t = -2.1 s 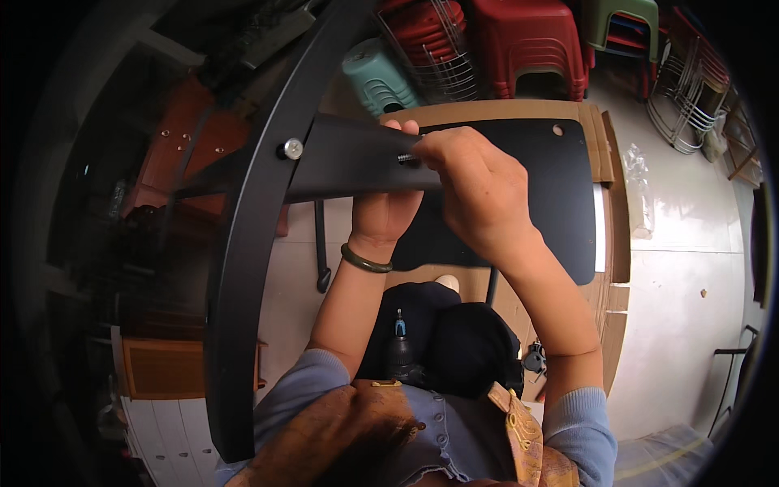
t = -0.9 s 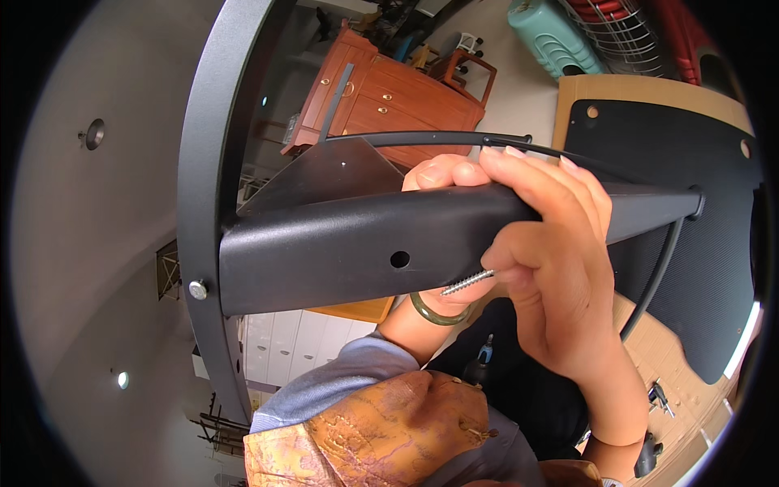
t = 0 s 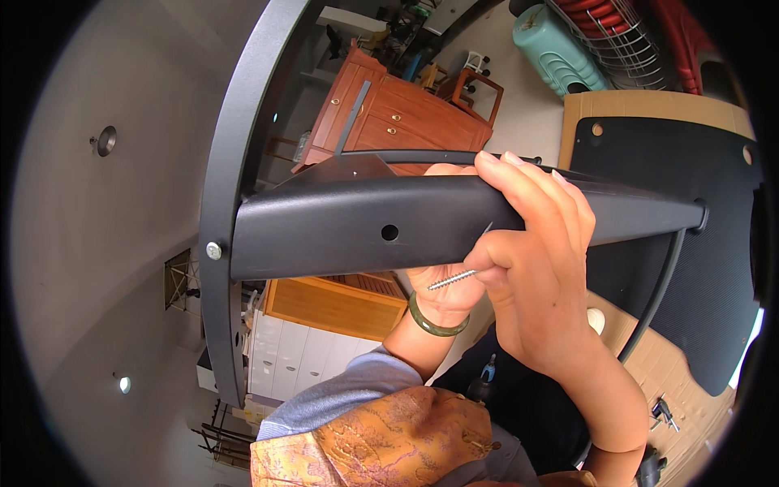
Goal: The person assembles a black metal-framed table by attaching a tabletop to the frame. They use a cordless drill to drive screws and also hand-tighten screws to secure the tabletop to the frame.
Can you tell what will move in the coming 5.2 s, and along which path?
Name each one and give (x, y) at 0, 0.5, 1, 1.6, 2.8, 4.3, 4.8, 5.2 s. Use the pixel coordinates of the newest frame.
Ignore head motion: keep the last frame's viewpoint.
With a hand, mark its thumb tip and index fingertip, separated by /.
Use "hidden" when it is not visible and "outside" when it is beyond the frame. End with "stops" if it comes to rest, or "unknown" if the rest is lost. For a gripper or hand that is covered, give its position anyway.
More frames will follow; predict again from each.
black metal table frame: (353, 219) (354, 231) (359, 220) (337, 213) (376, 194) (391, 192) (441, 187) (441, 188)
long silver screw: (452, 280) (452, 292) (463, 259) hidden (432, 221) (452, 222) hidden hidden
left hand: (437, 235)/(454, 181) (411, 216)/(422, 195) (412, 205)/(423, 177) (408, 201)/(434, 169) (431, 213)/(461, 167) (413, 229)/(434, 179) (473, 207)/(471, 166) (469, 212)/(469, 164)
right hand: (477, 262)/(491, 254) (479, 267)/(493, 259) (508, 259)/(502, 250) (457, 260)/(412, 222) (472, 235)/(407, 186) (446, 233)/(465, 200) (442, 207)/(471, 219) (461, 206)/(502, 227)

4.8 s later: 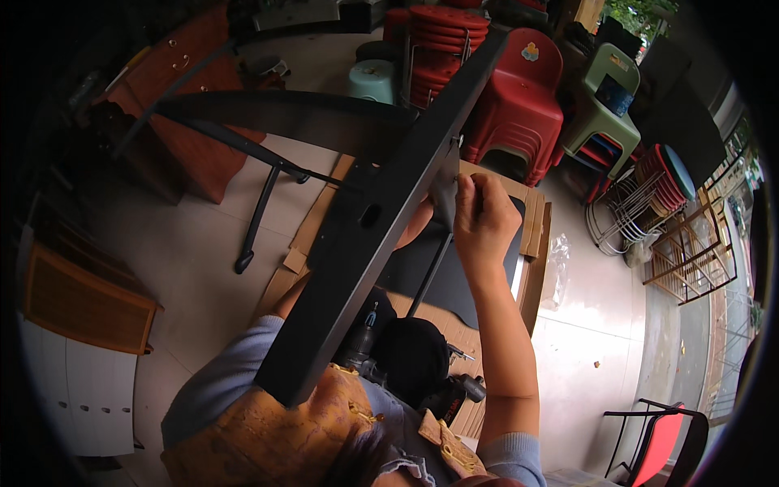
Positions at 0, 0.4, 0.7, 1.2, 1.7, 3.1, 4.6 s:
black metal table frame: (389, 164) (392, 165) (393, 161) (401, 166) (412, 167) (406, 173) (385, 151)
black cordless drill: (358, 348) (358, 348) (358, 348) (358, 348) (358, 348) (358, 348) (345, 363)
left hand: (421, 182)/(422, 161) (419, 184)/(422, 159) (425, 181)/(427, 152) (433, 183)/(436, 157) (432, 187)/(439, 160) (439, 195)/(446, 156) (422, 178)/(430, 159)
right hand: (462, 177)/(471, 186) (461, 179)/(468, 193) (460, 177)/(467, 183) (463, 174)/(465, 185) (480, 193)/(473, 184) (468, 187)/(473, 184) (377, 396)/(364, 362)

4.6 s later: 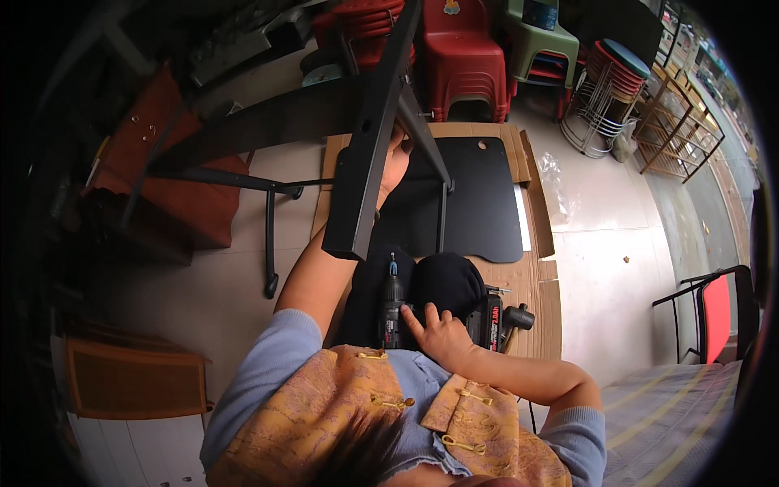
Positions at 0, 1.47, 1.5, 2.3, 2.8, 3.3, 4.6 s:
black cordless drill: (392, 314) (515, 123) (515, 123) (500, 115) (498, 113) (487, 114) (516, 108)
left hand: (394, 130)/(395, 115) (375, 138)/(376, 121) (377, 138)/(377, 121) (376, 137)/(374, 123) (379, 140)/(375, 125) (381, 142)/(377, 132) (362, 91)/(380, 63)
right hand: (431, 336)/(408, 306) (520, 170)/(520, 147) (520, 165)/(523, 144) (519, 167)/(507, 142) (516, 160)/(505, 140) (506, 163)/(497, 141) (535, 162)/(518, 123)

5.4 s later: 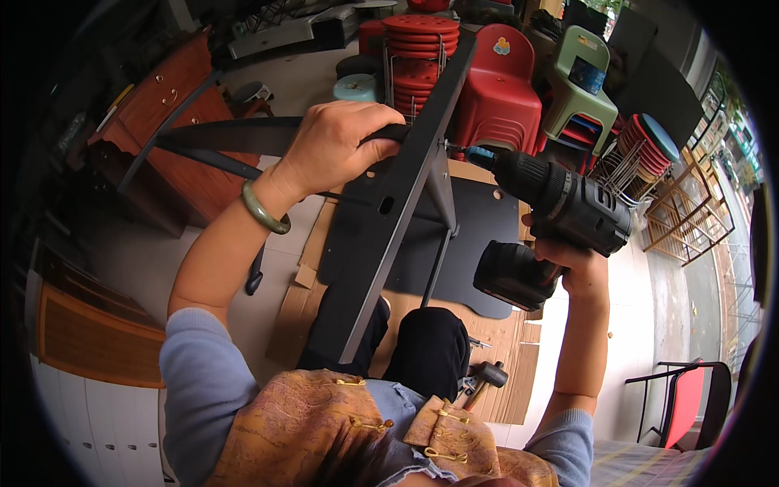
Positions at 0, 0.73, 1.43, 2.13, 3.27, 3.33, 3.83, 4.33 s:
black metal table frame: (408, 168) (415, 161) (414, 166) (372, 184) (358, 155) (363, 156) (392, 155) (336, 148)
black cordless drill: (560, 219) (565, 204) (560, 205) (563, 342) (505, 388) stops
left hand: (399, 149)/(400, 122) (398, 146)/(404, 123) (395, 143)/(402, 123) (387, 128)/(406, 103) (291, 115)/(299, 99) (297, 116)/(305, 101) (329, 116)/(336, 103) (200, 107)/(205, 79)
right hand: (551, 253)/(542, 211) (559, 237)/(549, 196) (554, 238)/(541, 197) (549, 347)/(556, 327) (494, 398)/(511, 390) (495, 398)/(509, 391) (458, 395)/(459, 395) (467, 391)/(467, 391)

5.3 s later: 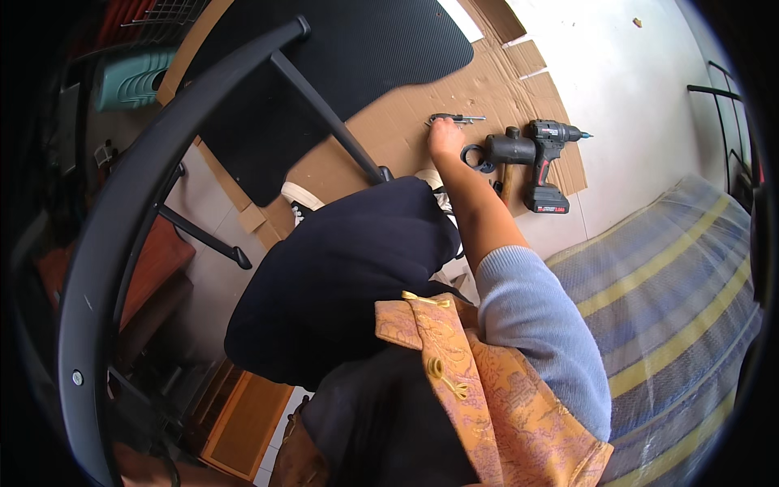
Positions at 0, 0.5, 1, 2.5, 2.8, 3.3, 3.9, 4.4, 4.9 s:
black metal table frame: (103, 237) (95, 223) (92, 226) (84, 223) (68, 240) (57, 269) (93, 413) (115, 420) (97, 368)
few silver screws: (438, 123) (442, 146) (442, 149) (494, 142) (465, 173) (529, 167) (374, 287) (232, 451) hidden
right hand: (438, 128)/(439, 130) (444, 144)/(439, 145) (448, 150)/(444, 143) (495, 137)/(485, 128) (462, 175)/(457, 170) (526, 176)/(515, 148) (381, 308)/(368, 304) (236, 461)/(232, 444) unknown

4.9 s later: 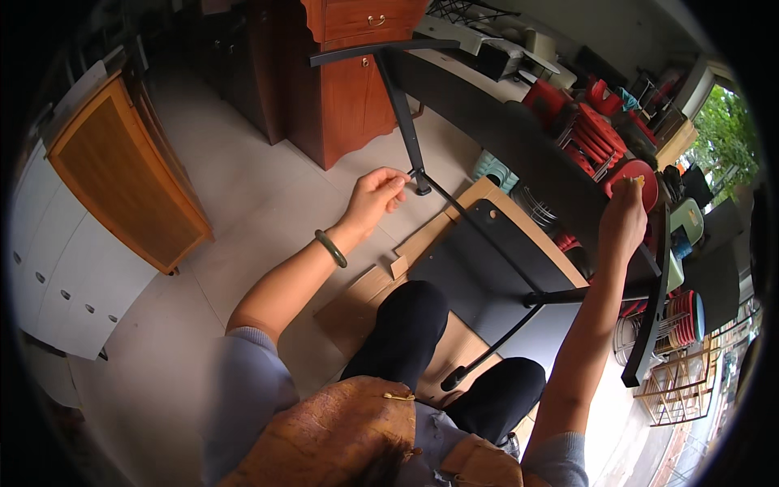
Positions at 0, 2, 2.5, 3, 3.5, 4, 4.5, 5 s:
black metal table frame: (511, 140) (716, 369) (698, 378) (667, 401) (639, 346) (592, 322) (587, 315) (596, 329)

